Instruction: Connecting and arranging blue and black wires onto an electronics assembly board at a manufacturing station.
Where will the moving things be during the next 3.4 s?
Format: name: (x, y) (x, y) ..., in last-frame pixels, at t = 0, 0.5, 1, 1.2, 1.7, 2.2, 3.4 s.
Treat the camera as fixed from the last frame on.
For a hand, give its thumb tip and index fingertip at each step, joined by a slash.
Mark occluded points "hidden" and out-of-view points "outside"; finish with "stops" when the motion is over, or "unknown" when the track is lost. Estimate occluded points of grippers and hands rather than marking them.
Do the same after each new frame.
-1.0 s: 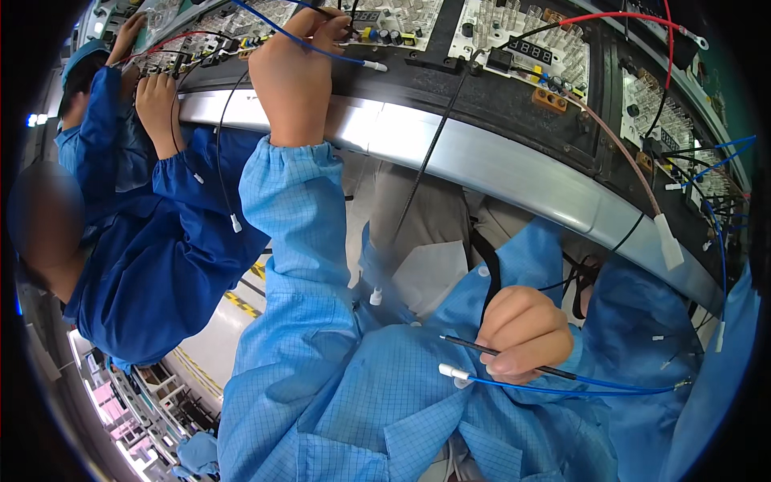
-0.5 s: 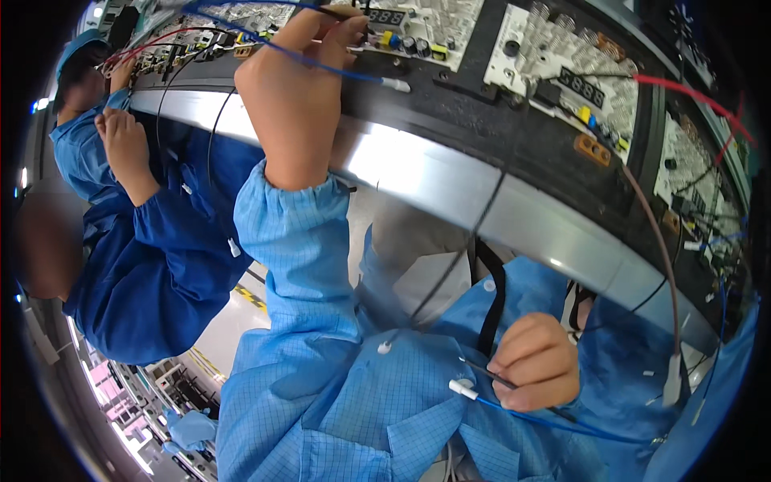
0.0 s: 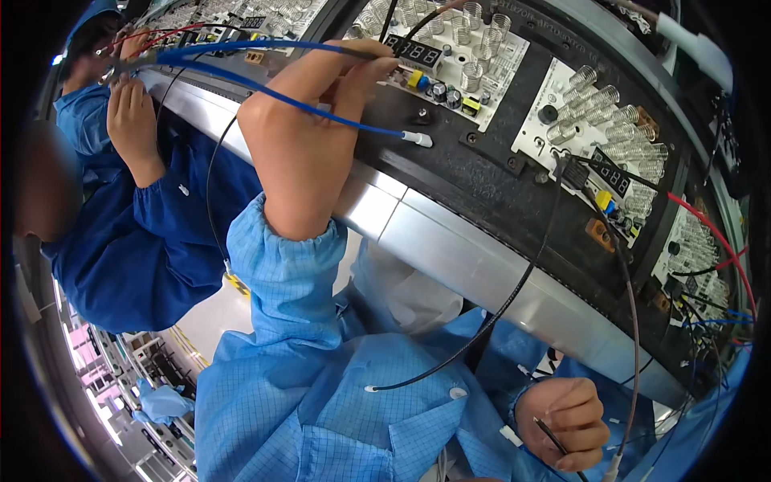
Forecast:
blue and black wire with white connector: (241, 81) (234, 84) (287, 51) (261, 61) (329, 49) (349, 18) (380, 43)
blue and black wire with white connector: (564, 452) (565, 443) (571, 437) (567, 441) outside hidden (734, 349)
left hand: (371, 64)/(370, 49) (376, 71)/(373, 58) (381, 65)/(375, 54) (389, 61)/(370, 62) (386, 56)/(362, 59) (392, 76)/(371, 66) (317, 93)/(331, 88)
right hand: (558, 455)/(555, 459) (552, 441)/(554, 451) (550, 427)/(554, 440) (549, 442)/(552, 446) outside unknown

